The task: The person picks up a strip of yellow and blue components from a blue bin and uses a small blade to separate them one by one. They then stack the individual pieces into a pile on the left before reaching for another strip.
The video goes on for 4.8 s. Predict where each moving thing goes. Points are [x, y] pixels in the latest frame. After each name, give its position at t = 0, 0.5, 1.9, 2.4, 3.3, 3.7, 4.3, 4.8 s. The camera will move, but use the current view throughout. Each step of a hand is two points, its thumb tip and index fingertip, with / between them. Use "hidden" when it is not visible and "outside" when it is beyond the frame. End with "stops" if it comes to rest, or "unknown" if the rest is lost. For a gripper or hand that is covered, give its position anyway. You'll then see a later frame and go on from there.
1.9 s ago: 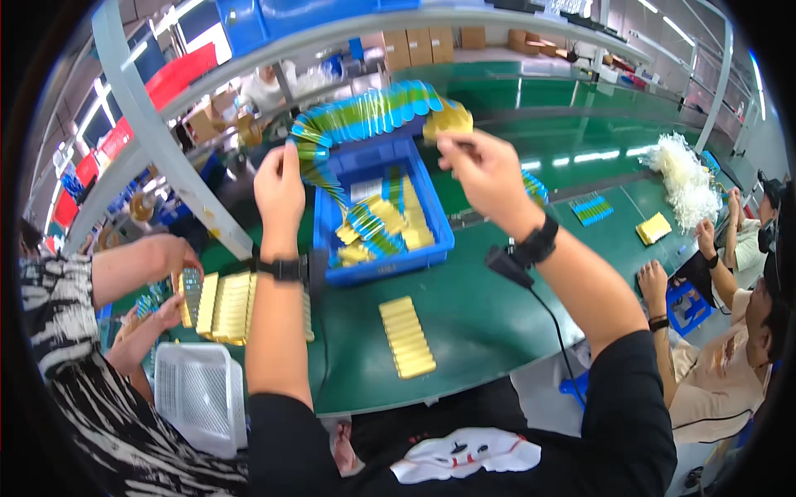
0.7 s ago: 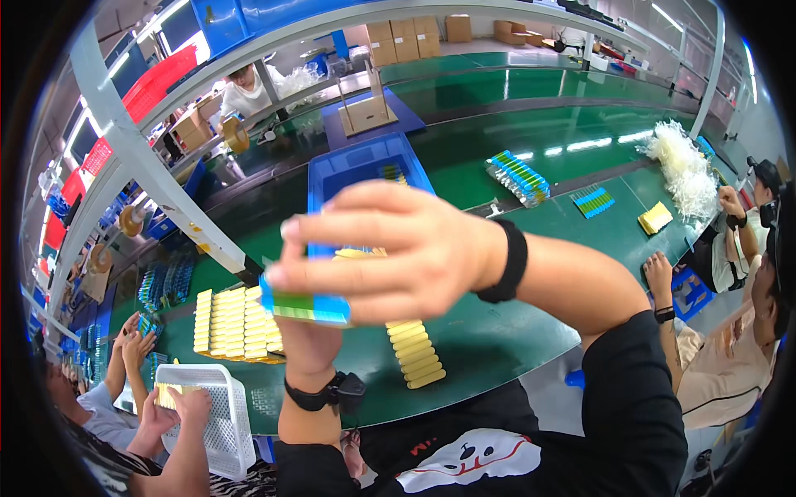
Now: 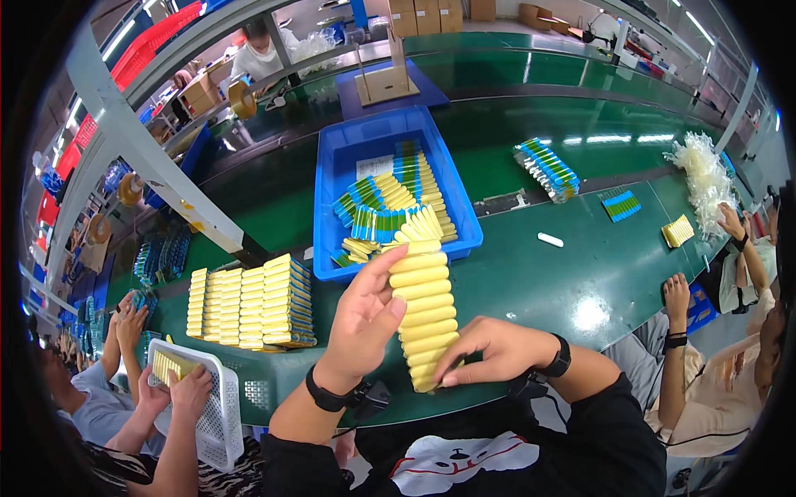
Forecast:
long yellow and blue component strip: [420, 267] [406, 275] hidden [409, 265] [406, 261] [399, 249] [337, 211] [369, 239]
small dark blade: [455, 364] [448, 381] [447, 291] [434, 298] [435, 298] [447, 282] [445, 289] [439, 304]
left hand: [402, 299]/[406, 249] [409, 331]/[398, 273] unknown
right hand: [449, 384]/[434, 379] [444, 390]/[444, 395] [440, 301]/[433, 293] [432, 305]/[424, 298] [434, 302]/[426, 296] [440, 287]/[435, 283] [432, 295]/[428, 292] [432, 311]/[433, 312]

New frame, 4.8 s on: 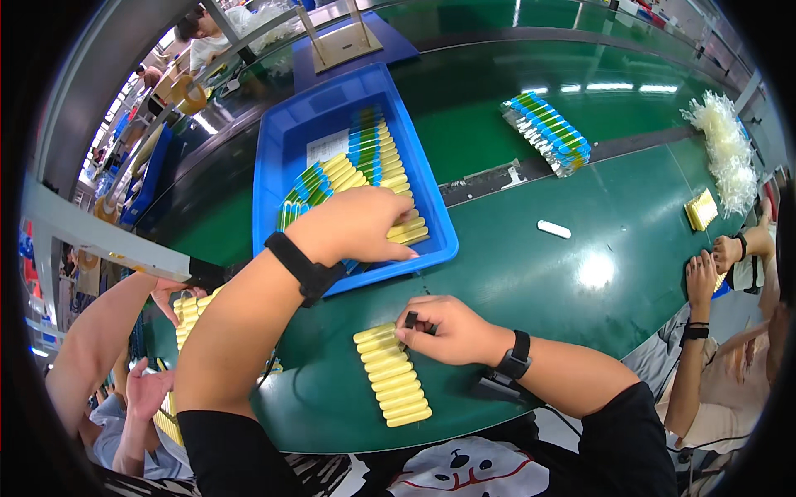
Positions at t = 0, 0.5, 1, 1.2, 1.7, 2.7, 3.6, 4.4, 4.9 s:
long yellow and blue component strip: [317, 186] [317, 186] [317, 186] [317, 186] [317, 186] [317, 186] [317, 186] [349, 206] [303, 211]
long yellow and blue component strip: [384, 164] [382, 171] [322, 182] [298, 191] [241, 140] [270, 129] [312, 35] outside [419, 14]
small dark blade: [409, 324] [408, 323] [420, 308] [420, 311] [391, 168] [357, 176] hidden hidden hidden
left hand: [400, 257]/[401, 222] [376, 213]/[372, 200] [261, 183]/[261, 169] [196, 168]/[198, 156] [94, 161]/[99, 143] [174, 122]/[175, 123] [370, 236]/[370, 174] [313, 212]/[331, 185] [408, 216]/[417, 180]
right hand: [400, 335]/[403, 333] [399, 336]/[400, 334] [407, 322]/[403, 315] [409, 323]/[402, 316] [372, 193]/[367, 192] [349, 178]/[337, 185] unknown

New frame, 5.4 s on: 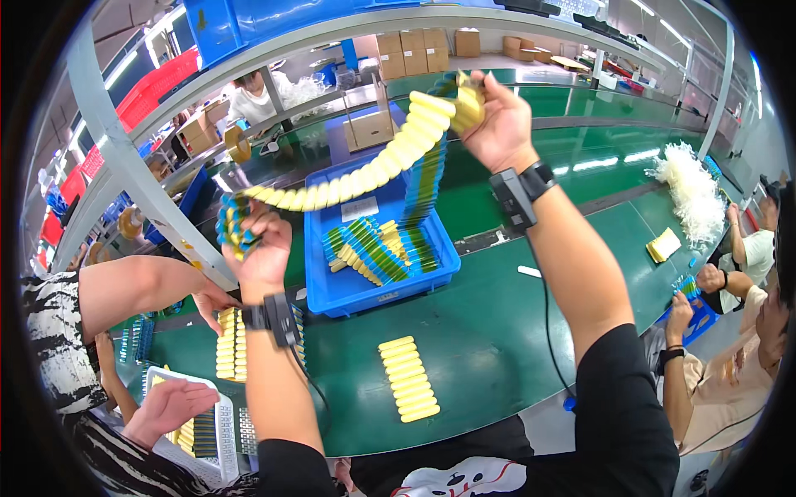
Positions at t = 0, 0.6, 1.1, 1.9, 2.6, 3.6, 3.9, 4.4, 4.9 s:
long yellow and blue component strip: [398, 152] [391, 251] [383, 246] [405, 309] [367, 292] [367, 248] [368, 250] [369, 257] [374, 262]
small dark blade: hidden hidden [437, 164] [374, 165] [415, 296] [401, 247] [406, 248] [415, 255] [413, 246]
left hand: [225, 218]/[245, 197] [247, 264]/[237, 248] [340, 305]/[306, 260] [329, 364]/[344, 369] [366, 316]/[375, 330] [350, 263]/[352, 247] [350, 269]/[341, 255] [345, 278]/[329, 264] [340, 280]/[348, 266]
right hand: [490, 76]/[471, 73] [502, 158]/[498, 161] [463, 149]/[445, 150] [374, 160]/[364, 167] [411, 305]/[406, 309] [396, 253]/[386, 256] [402, 249]/[391, 251] [410, 262]/[397, 262] [400, 277]/[387, 270]

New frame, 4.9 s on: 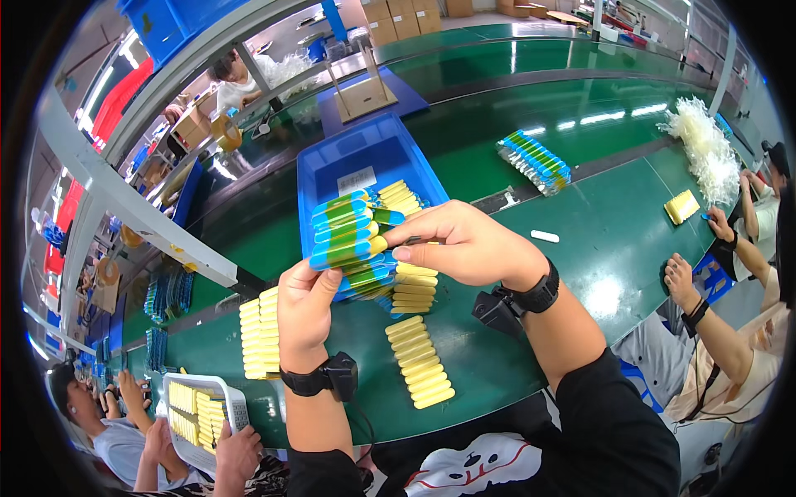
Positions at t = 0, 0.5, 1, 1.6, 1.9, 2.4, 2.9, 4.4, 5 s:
long yellow and blue component strip: [371, 242] [376, 249] [388, 270] [377, 237] [364, 214] [371, 170] [434, 162] [515, 260] [546, 244]
small dark blade: [413, 221] [410, 212] [432, 219] [482, 160] [467, 53] hidden hidden hidden hidden
left hand: [336, 267]/[343, 249] [321, 270]/[337, 253] [253, 299]/[286, 293] [322, 293]/[331, 287] [356, 240]/[362, 233] [452, 301]/[449, 254] [447, 217]/[452, 192] [341, 398]/[377, 406] [380, 285]/[401, 256]
right hand: [401, 259]/[385, 251] [412, 216]/[398, 205] [436, 205]/[414, 204] [476, 154]/[448, 143] [436, 62]/[393, 58] unknown

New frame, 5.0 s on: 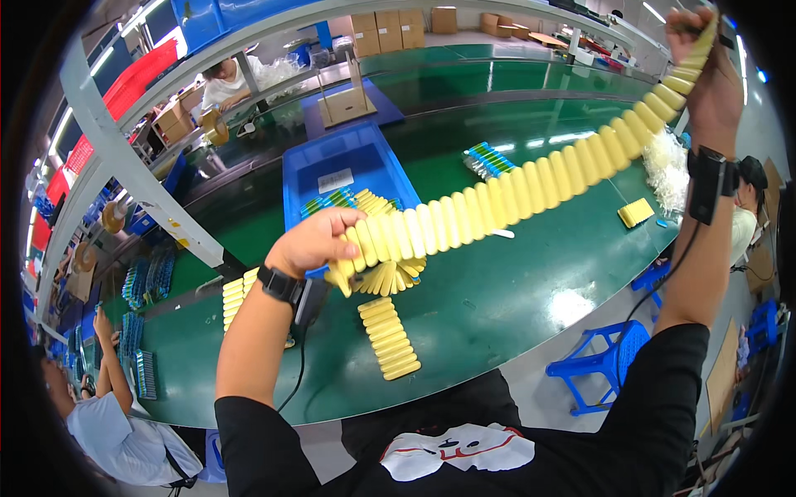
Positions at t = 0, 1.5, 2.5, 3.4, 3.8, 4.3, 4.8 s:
long yellow and blue component strip: [485, 209] [478, 204] [371, 267] [342, 289] [359, 275] [360, 280] [351, 281]
left hand: [357, 252]/[373, 235] [365, 137]/[370, 126] [351, 306]/[356, 301] [321, 301]/[393, 298] [343, 288]/[394, 280] [357, 283]/[369, 274] [358, 297]/[331, 268]
right hand: [722, 43]/[703, 18] [396, 246]/[337, 224] [380, 403]/[386, 400] [446, 362]/[428, 383] [424, 377]/[406, 387] [413, 380]/[407, 395] [418, 349]/[411, 372]

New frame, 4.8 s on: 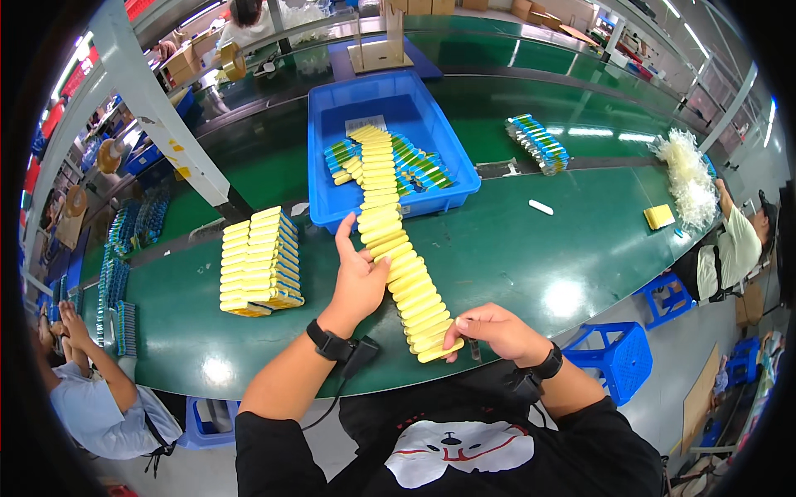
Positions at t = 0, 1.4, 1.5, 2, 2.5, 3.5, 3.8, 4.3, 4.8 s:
long yellow and blue component strip: [386, 236] [412, 237] [415, 235] [420, 234] [424, 232] [423, 239] [396, 242] [396, 238] [389, 238]
small dark blade: [474, 348] [533, 287] [536, 287] [546, 288] [546, 286] [494, 333] [475, 348] [468, 338] [465, 310]
left hand: [388, 255]/[359, 219] [382, 287]/[374, 256] [381, 296]/[369, 268] [386, 314]/[376, 290] [389, 321]/[385, 298] [350, 276]/[367, 231] [398, 285]/[398, 247] [404, 295]/[394, 250] [402, 301]/[389, 249]
right hand: [457, 322]/[444, 347] [544, 256]/[530, 285] [553, 254]/[537, 277] [569, 251]/[558, 272] [568, 255]/[553, 274] [510, 321]/[481, 348] [450, 323]/[442, 348] [437, 316]/[436, 341] [447, 328]/[453, 346]

